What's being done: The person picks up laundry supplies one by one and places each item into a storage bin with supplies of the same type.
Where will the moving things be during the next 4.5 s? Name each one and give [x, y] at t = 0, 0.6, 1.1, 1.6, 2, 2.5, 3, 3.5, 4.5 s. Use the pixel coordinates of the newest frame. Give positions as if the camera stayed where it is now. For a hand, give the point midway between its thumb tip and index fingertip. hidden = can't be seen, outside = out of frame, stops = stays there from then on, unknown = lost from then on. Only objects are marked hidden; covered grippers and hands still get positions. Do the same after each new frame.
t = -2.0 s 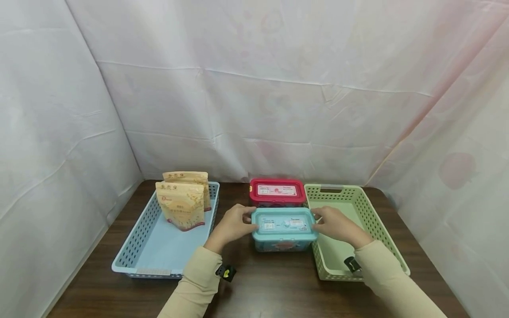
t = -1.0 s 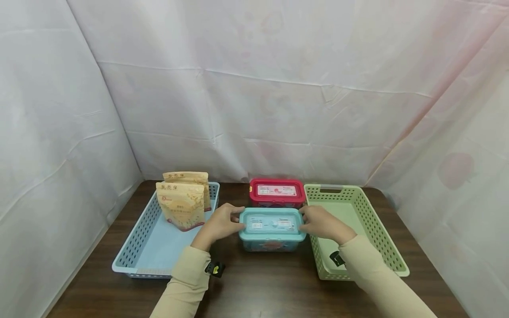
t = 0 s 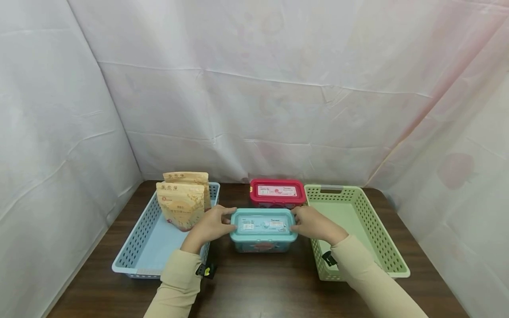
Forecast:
teal laundry pod box: [263, 229] [264, 228] [264, 228] [264, 228] [264, 228] [264, 228] [267, 225] [268, 219] [285, 203]
left hand: [235, 220] [234, 219] [233, 223] [232, 224] [232, 224] [232, 223] [234, 218] [233, 208] [249, 193]
right hand: [290, 223] [290, 222] [291, 223] [291, 225] [291, 225] [291, 225] [294, 220] [298, 215] [320, 197]

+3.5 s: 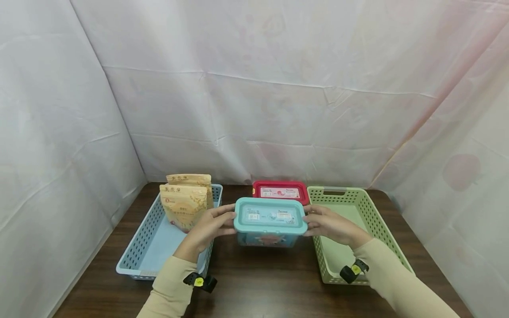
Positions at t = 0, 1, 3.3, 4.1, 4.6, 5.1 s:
teal laundry pod box: [270, 221] [288, 205] [357, 194] [352, 200] [347, 204] [345, 206]
left hand: [235, 210] [251, 195] [325, 185] [321, 195] [319, 200] [319, 202]
right hand: [300, 217] [322, 199] [388, 186] [380, 194] unknown

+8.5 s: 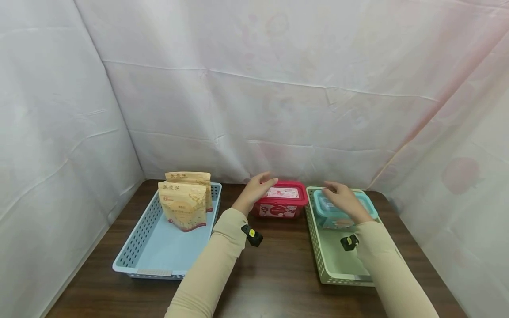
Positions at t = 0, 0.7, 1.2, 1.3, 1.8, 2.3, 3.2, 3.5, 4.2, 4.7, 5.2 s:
red laundry pod box: [280, 198] [280, 198] [279, 198] [279, 198] [278, 198] [276, 197] [265, 196] [265, 197] [265, 198] [264, 205] [262, 218]
left hand: [273, 176] [255, 180] [255, 187] [254, 188] [254, 187] [253, 187] [240, 187] [240, 187] [239, 189] [237, 197] [234, 210]
right hand: [323, 186] [304, 186] [301, 191] [303, 194] [303, 196] [302, 196] [288, 193] [288, 193] [286, 193] [287, 202] [290, 215]

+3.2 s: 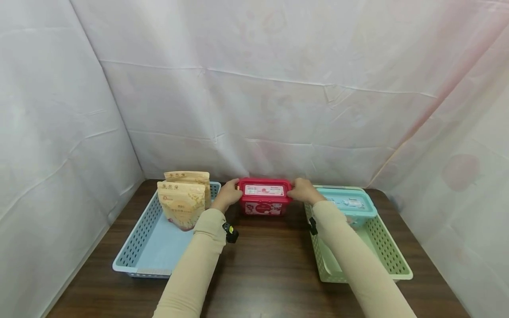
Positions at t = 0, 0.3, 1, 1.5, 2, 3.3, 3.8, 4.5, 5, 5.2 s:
red laundry pod box: [264, 195] [264, 196] [264, 197] [263, 204] [261, 217] [261, 235] [261, 234] [261, 235] [263, 234] [262, 230]
left hand: [239, 186] [239, 186] [238, 188] [236, 196] [233, 209] [232, 227] [231, 227] [231, 228] [231, 224] [229, 220]
right hand: [288, 192] [287, 191] [285, 192] [286, 201] [289, 214] [290, 231] [290, 227] [290, 229] [291, 227] [294, 224]

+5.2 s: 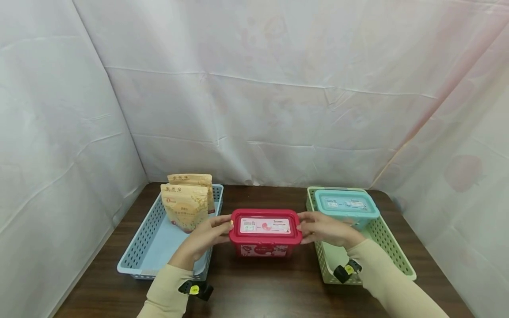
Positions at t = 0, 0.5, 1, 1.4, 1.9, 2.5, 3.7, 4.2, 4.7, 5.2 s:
red laundry pod box: [265, 231] [265, 224] [267, 217] [271, 216] [287, 218] [318, 221] [369, 231] [368, 234] [365, 238] [363, 240]
left hand: [232, 221] [230, 213] [228, 205] [232, 205] [248, 207] [280, 210] [331, 221] [332, 226] [331, 232] [331, 234]
right hand: [296, 225] [298, 217] [302, 209] [306, 207] [321, 211] [354, 214] unknown

